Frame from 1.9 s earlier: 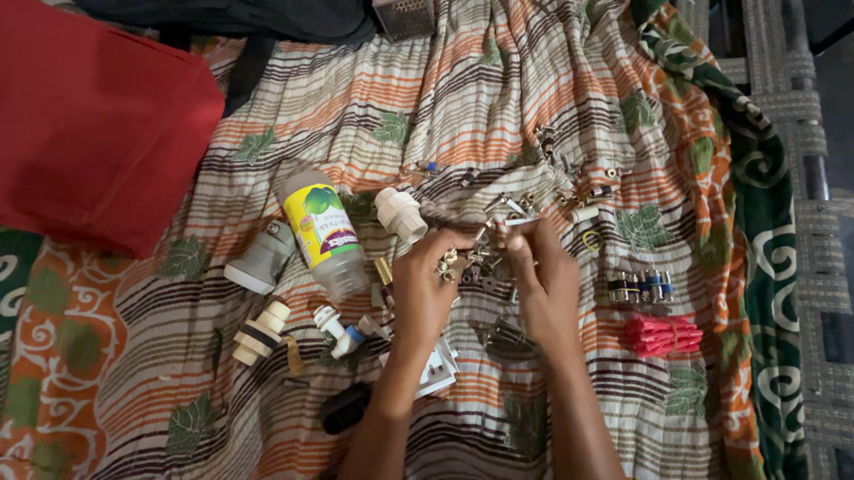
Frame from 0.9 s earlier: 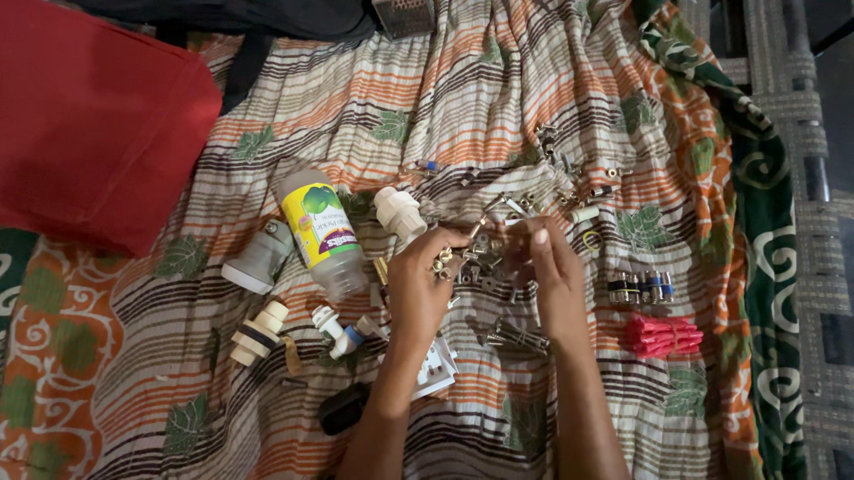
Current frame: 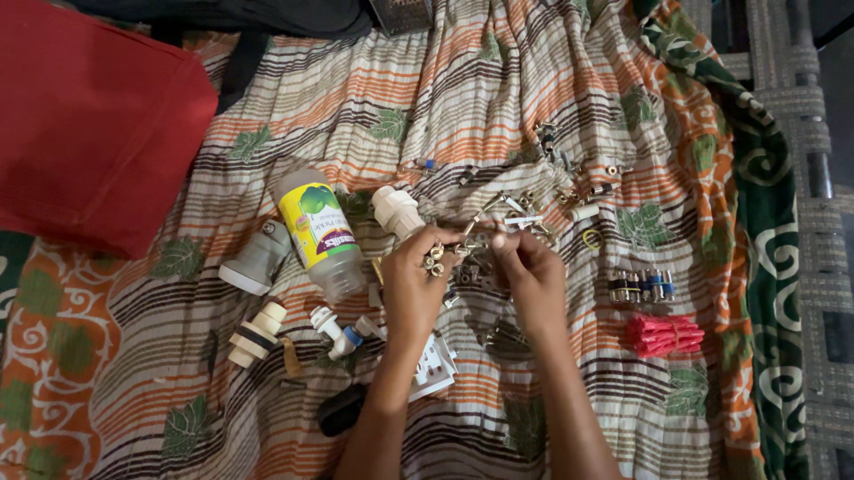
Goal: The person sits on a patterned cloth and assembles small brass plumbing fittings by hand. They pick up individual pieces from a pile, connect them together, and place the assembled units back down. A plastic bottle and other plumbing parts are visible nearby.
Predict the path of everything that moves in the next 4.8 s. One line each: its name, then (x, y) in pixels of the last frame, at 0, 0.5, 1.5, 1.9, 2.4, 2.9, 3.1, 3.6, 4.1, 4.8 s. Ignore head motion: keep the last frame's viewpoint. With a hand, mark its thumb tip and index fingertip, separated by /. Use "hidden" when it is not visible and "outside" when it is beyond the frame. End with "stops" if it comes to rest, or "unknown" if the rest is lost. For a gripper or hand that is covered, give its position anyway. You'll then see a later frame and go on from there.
bunch of brass bolts and fittings: (436, 259) (436, 258) (435, 260) (428, 256) (435, 259) (443, 261) (457, 267) (450, 266) (359, 235) (352, 214)
left hand: (453, 254)/(452, 236) (453, 254)/(452, 236) (453, 254)/(453, 235) (444, 252)/(444, 234) (451, 258)/(451, 237) (460, 264)/(459, 241) (446, 274)/(468, 245) (442, 274)/(464, 243) (394, 225)/(376, 219) (376, 210)/(365, 202)
right hand: (499, 237)/(492, 248) (506, 235)/(497, 248) (504, 239)/(501, 242) (496, 243)/(499, 236) (482, 242)/(486, 251) (490, 244)/(490, 252) (493, 236)/(494, 260) (488, 243)/(488, 258) (474, 246)/(470, 222) (421, 158)/(421, 147)

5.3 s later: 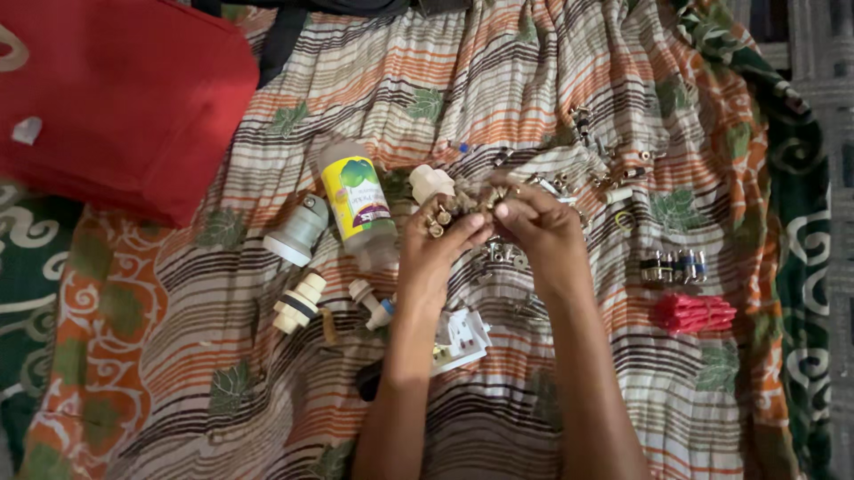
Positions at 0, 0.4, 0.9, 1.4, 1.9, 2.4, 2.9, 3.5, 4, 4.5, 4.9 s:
bunch of brass bolts and fittings: (454, 209) (476, 217) (483, 222) (476, 221) (483, 225) (477, 222) (485, 226) (508, 224) stops
left hand: (475, 219)/(469, 203) (494, 223)/(481, 219) (496, 230)/(487, 221) (478, 228)/(465, 217) (482, 238)/(479, 209) (472, 219)/(471, 198) (482, 228)/(479, 208) (501, 249)/(498, 224) (507, 253)/(503, 229) (485, 232)/(485, 206) (487, 236)/(496, 215)
right hand: (500, 209)/(495, 181) (508, 220)/(503, 192) (504, 218)/(497, 187) (489, 228)/(484, 199) (486, 232)/(494, 191) (490, 226)/(488, 196) (495, 230)/(495, 200) (559, 210)/(530, 187) (534, 218)/(534, 184) (510, 222)/(514, 178) (499, 229)/(512, 182)

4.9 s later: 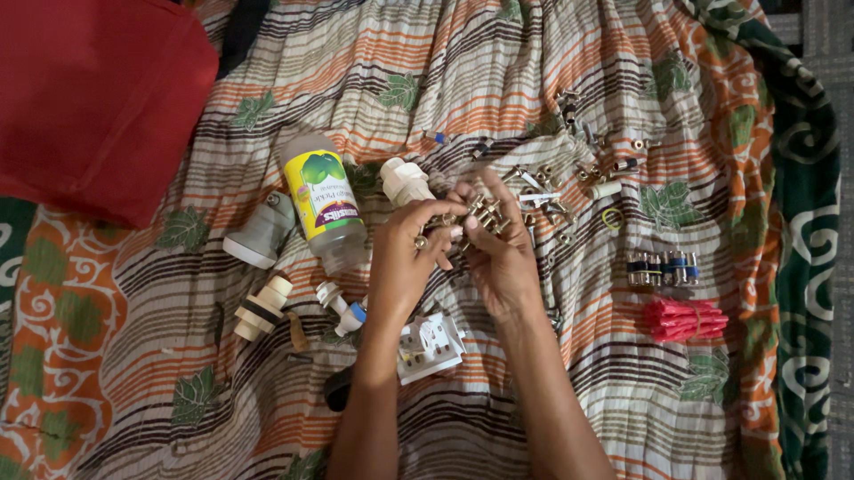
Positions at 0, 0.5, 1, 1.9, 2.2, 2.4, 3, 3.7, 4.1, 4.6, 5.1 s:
bunch of brass bolts and fittings: (478, 215) (475, 211) (478, 215) (476, 219) (487, 218) (488, 218) (498, 217) (463, 237) (470, 222) (486, 216) (485, 217)
left hand: (455, 230)/(463, 208) (462, 229)/(469, 197) (462, 240)/(470, 210) (471, 244)/(470, 211) (476, 238)/(474, 216) (472, 236)/(467, 215) (483, 242)/(476, 223) (463, 227)/(465, 209) (443, 213)/(436, 195) (473, 243)/(463, 218) (473, 231)/(463, 211)
right hand: (469, 222)/(483, 173) (490, 214)/(491, 173) (486, 218)/(489, 172) (489, 219)/(483, 179) (527, 207)/(496, 174) (536, 203)/(498, 168) (554, 210)/(521, 172) (482, 228)/(456, 193) (496, 217)/(475, 181) (489, 220)/(501, 168) (484, 225)/(492, 172)

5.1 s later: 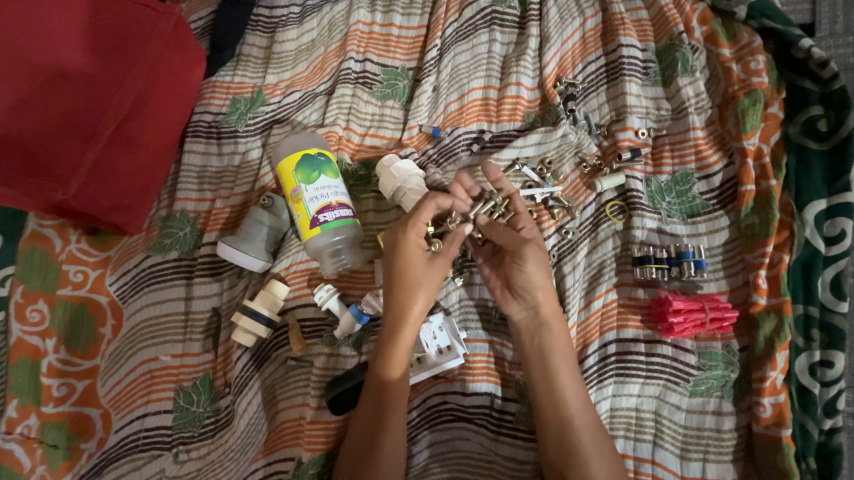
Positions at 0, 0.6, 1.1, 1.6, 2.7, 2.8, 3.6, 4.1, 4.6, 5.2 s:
bunch of brass bolts and fittings: (482, 212) (488, 213) (491, 201) (497, 197) (500, 197) (500, 196) (508, 192) (507, 196) (511, 195) (514, 190)
left hand: (469, 227)/(458, 207) (470, 229)/(461, 204) (482, 221)/(472, 192) (450, 206)/(443, 178) (489, 160)/(472, 146) (481, 163)/(469, 151) (489, 185)/(503, 161) (501, 182)/(485, 179) (504, 201)/(493, 194) (518, 229)/(502, 210)
right hand: (481, 220)/(488, 166) (493, 210)/(497, 165) (492, 200)/(503, 148) (493, 201)/(494, 155) (536, 181)/(503, 157) (538, 181)/(504, 157) (544, 179)/(513, 154) (542, 180)/(519, 156) (543, 181)/(519, 157) (550, 183)/(526, 149)

